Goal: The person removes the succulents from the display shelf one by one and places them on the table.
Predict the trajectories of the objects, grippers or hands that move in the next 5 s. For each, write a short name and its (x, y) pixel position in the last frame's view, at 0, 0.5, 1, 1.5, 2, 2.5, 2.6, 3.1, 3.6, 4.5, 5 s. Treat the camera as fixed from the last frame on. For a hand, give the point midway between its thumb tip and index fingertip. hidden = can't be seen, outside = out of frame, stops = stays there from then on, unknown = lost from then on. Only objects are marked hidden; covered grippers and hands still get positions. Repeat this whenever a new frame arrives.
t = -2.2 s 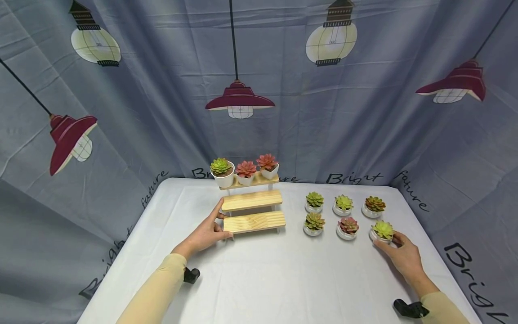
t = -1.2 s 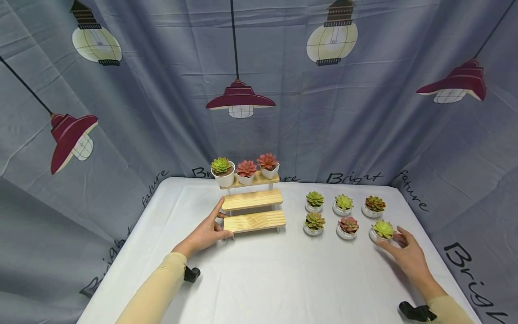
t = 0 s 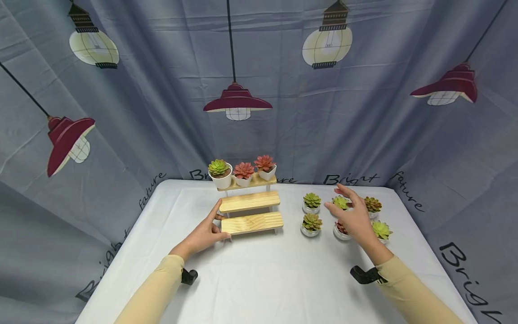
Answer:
red pointed succulent in small white pot: (265, 167) (265, 167) (265, 167) (265, 167) (265, 167) (266, 167) (266, 167) (266, 166) (266, 167) (275, 169) (284, 182)
right hand: (339, 193) (306, 185) (289, 177) (280, 173) (276, 172) (274, 173) (274, 173) (273, 173) (273, 173) (282, 174) (293, 188)

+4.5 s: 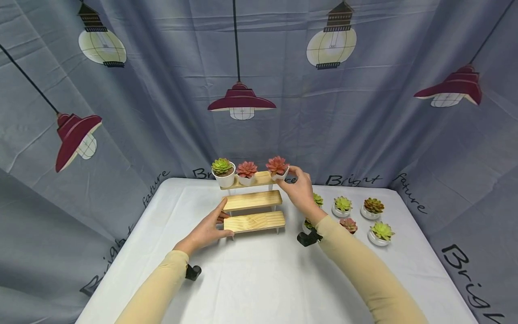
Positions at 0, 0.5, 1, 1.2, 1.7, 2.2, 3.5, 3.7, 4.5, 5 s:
red pointed succulent in small white pot: (278, 168) (287, 181) (296, 208) (300, 219) (305, 238) (308, 247) (312, 255) stops
right hand: (285, 174) (295, 187) (305, 212) (309, 222) (314, 241) (315, 249) (317, 258) (318, 258) (333, 244) (324, 212)

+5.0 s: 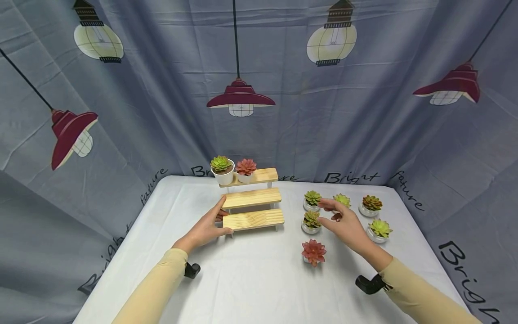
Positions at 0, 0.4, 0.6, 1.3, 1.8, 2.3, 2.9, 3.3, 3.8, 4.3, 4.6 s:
right hand: (323, 209) (304, 189) (295, 183) (272, 175) (263, 175) (260, 175) (257, 174) stops

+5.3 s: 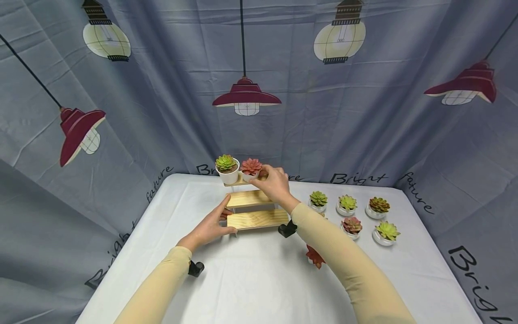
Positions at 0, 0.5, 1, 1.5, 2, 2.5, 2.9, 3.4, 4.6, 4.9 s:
pinkish-red rosette succulent in white pot: (252, 169) (254, 169) (258, 167) (269, 167) (287, 172) (302, 179) (308, 188) (321, 202) (348, 231) (349, 235)
right hand: (259, 174) (262, 173) (267, 171) (277, 172) (297, 175) (312, 183) (319, 192) (332, 207) (355, 237) (358, 243)

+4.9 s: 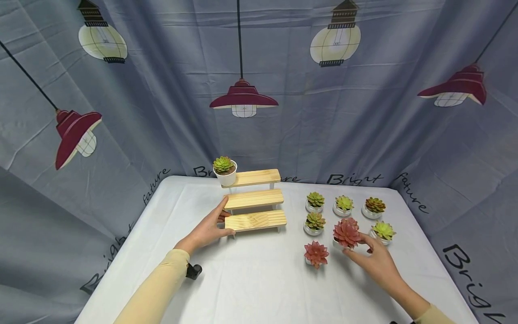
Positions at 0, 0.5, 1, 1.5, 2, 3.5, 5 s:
pinkish-red rosette succulent in white pot: (346, 235) (351, 247) (354, 253) (358, 257) stops
right hand: (355, 243) (359, 253) (362, 258) (366, 261) (366, 263) (377, 260) (322, 198)

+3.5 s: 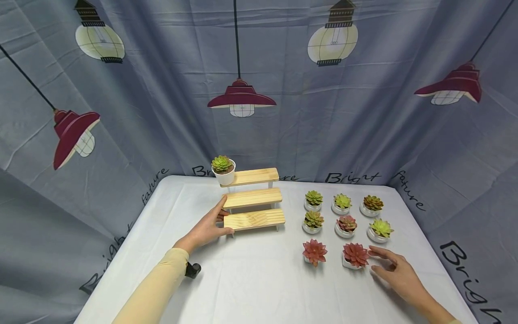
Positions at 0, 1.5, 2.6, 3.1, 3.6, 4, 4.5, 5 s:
right hand: (375, 257) (320, 196) (271, 173) (256, 172) (241, 172) (235, 171) (231, 174) (231, 175)

